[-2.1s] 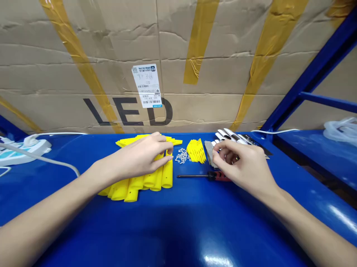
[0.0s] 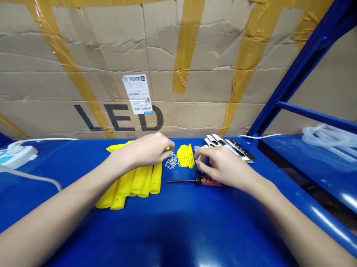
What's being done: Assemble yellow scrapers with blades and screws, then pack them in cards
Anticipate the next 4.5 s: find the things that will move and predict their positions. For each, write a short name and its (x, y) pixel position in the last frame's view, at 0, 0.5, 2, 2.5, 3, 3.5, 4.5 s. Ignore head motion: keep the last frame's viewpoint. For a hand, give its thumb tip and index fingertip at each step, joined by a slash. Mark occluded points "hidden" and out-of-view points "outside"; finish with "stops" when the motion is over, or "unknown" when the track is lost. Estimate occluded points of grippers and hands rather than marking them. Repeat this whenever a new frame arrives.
yellow scraper handle: hidden (152, 148) (164, 151) (164, 152) (162, 151) (162, 153) (160, 153)
left hand: (173, 152)/(169, 157) (165, 145)/(161, 146) (170, 153)/(171, 150) (169, 155)/(169, 153) (167, 156)/(169, 152) (167, 157)/(169, 152) (164, 157)/(167, 152)
right hand: (201, 161)/(198, 164) (203, 182)/(209, 177) (201, 163)/(203, 160) (204, 160)/(202, 159) (202, 159)/(202, 161) (201, 159)/(201, 161) (202, 148)/(194, 136)

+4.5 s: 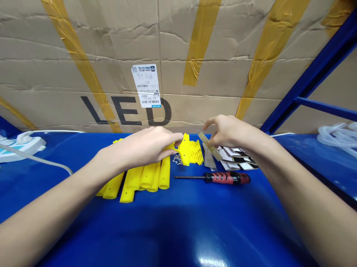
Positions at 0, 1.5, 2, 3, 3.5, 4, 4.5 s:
yellow scraper handle: (170, 148) (165, 148) (163, 149) (159, 146) stops
metal scraper blade: (210, 146) (192, 147) (188, 150) (181, 147) stops
yellow clamp plate: hidden hidden hidden (199, 149) (202, 149) (202, 134) (203, 129)
left hand: (174, 151)/(176, 147) (175, 152)/(174, 147) (172, 155)/(168, 150) (167, 151)/(164, 148) stops
right hand: (213, 144)/(204, 132) (187, 146)/(189, 140) (183, 154)/(188, 144) (203, 149)/(200, 143) (206, 150)/(200, 144) (205, 139)/(201, 132) (198, 129)/(207, 129)

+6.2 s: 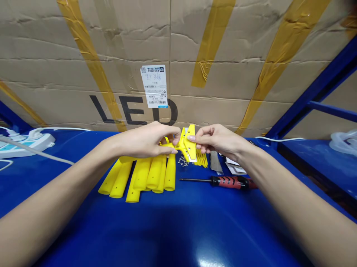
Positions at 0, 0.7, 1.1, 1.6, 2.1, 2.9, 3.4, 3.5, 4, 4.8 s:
yellow scraper handle: (167, 145) (168, 144) (165, 143) (158, 138) (153, 143) (155, 144) (154, 146) (154, 146) (156, 151) (161, 153)
metal scraper blade: (192, 145) (193, 146) (190, 145) (185, 140) (179, 145) (180, 148) (181, 149) (181, 149) (182, 160) (187, 164)
yellow clamp plate: (190, 142) (187, 146) (184, 145) (178, 139) (173, 145) (175, 146) (176, 148) (176, 148) (177, 156) (182, 160)
small metal fastener: hidden hidden hidden hidden hidden hidden hidden hidden (186, 142) (184, 150)
left hand: (176, 151)/(173, 147) (184, 151)/(173, 152) (180, 151)/(170, 153) (176, 144)/(168, 150) (172, 148)/(166, 151) (173, 149)/(167, 153) (174, 151)/(168, 156) (174, 150)/(167, 155) (175, 157)/(165, 164) (183, 161)/(171, 167)
right hand: (184, 140)/(197, 144) (185, 151)/(186, 144) (184, 146)/(187, 144) (186, 145)/(186, 142) (199, 159)/(196, 164) (199, 164)/(195, 167) (199, 166)/(195, 168) (199, 166)/(195, 169) (194, 142)/(206, 143) (184, 150)/(183, 136)

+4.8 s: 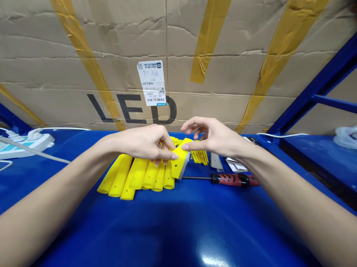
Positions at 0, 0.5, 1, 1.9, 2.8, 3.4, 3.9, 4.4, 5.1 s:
yellow scraper handle: (159, 151) (158, 152) (158, 152) (159, 152) (157, 150) (148, 147) (148, 148) (150, 150) (149, 154)
metal scraper blade: (186, 162) (188, 159) (189, 159) (191, 158) (186, 160) (177, 149) (177, 150) (179, 153) (181, 154)
yellow clamp plate: (181, 158) (182, 157) (183, 156) (185, 154) (180, 156) (171, 148) (171, 149) (174, 152) (176, 152)
small metal fastener: (183, 148) hidden hidden hidden hidden (171, 137) (172, 139) (175, 142) (176, 141)
left hand: (181, 159)/(169, 165) (179, 156)/(173, 166) (179, 160)/(174, 167) (181, 156)/(175, 165) (181, 157)/(172, 165) (170, 151)/(161, 157) (170, 152)/(161, 158) (171, 154)/(163, 162) (174, 156)/(169, 163)
right hand: (182, 148)/(182, 134) (181, 145)/(181, 138) (183, 141)/(179, 137) (180, 141)/(182, 134) (180, 149)/(180, 138) (195, 156)/(194, 157) (191, 163)/(190, 166) (197, 163)/(193, 164) (181, 155)/(189, 161)

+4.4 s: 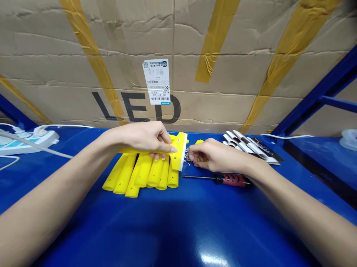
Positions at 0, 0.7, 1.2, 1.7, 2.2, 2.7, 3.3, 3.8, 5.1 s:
yellow scraper handle: (155, 149) (154, 152) (150, 148) (157, 146) (168, 139) (170, 141) (151, 142) (152, 143) (147, 141)
metal scraper blade: (184, 152) (186, 153) (181, 146) (189, 147) (196, 142) (198, 141) (185, 123) (185, 122) (177, 121)
yellow clamp plate: (178, 151) (180, 151) (176, 146) (183, 146) (190, 141) (191, 140) hidden hidden hidden
left hand: (176, 153)/(167, 161) (179, 155)/(173, 162) (172, 150)/(168, 158) (180, 149)/(176, 155) (168, 145)/(194, 147) (171, 151)/(188, 152) (169, 134)/(176, 125) (170, 135)/(177, 125) (168, 130)/(171, 122)
right hand: (201, 162)/(197, 164) (187, 154)/(195, 161) (186, 161)/(188, 169) (185, 150)/(187, 148) (190, 143)/(194, 142) (192, 141)/(194, 138) (192, 128)/(192, 137) (197, 134)/(197, 138) (186, 161)/(189, 166)

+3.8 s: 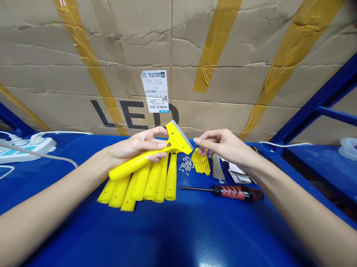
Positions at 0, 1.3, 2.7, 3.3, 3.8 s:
yellow scraper handle: (150, 156) (145, 153) (149, 161) (149, 163) (148, 160)
metal scraper blade: (183, 134) (175, 132) (184, 140) (187, 143) (184, 140)
left hand: (168, 148)/(175, 137) (166, 142)/(169, 133) (173, 152)/(176, 141) (176, 154)/(176, 144) (173, 150)/(175, 140)
right hand: (195, 145)/(195, 149) (184, 172)/(187, 177) (187, 156)/(185, 157) (185, 161)/(195, 146) (187, 156)/(194, 143)

